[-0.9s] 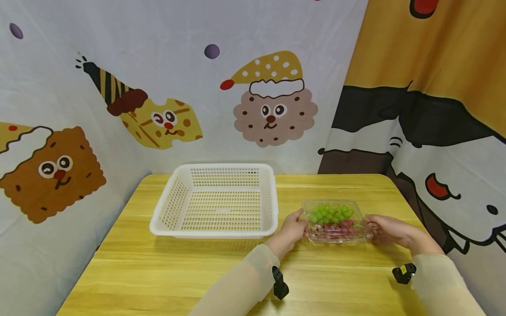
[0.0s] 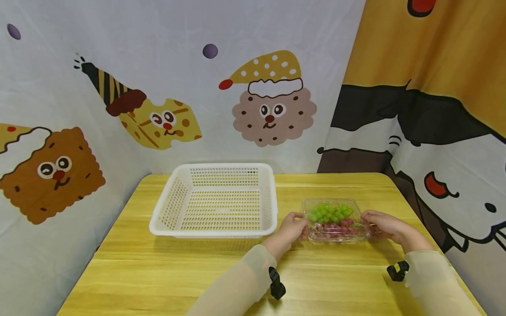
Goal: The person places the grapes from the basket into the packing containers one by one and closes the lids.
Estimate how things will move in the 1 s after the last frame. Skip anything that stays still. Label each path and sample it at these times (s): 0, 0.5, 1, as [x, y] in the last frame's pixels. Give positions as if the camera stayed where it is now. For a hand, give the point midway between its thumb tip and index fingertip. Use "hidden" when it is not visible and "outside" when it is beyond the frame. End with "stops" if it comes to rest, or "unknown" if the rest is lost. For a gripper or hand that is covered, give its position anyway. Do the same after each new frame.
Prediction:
left hand: [309, 220] [315, 240] [317, 238]

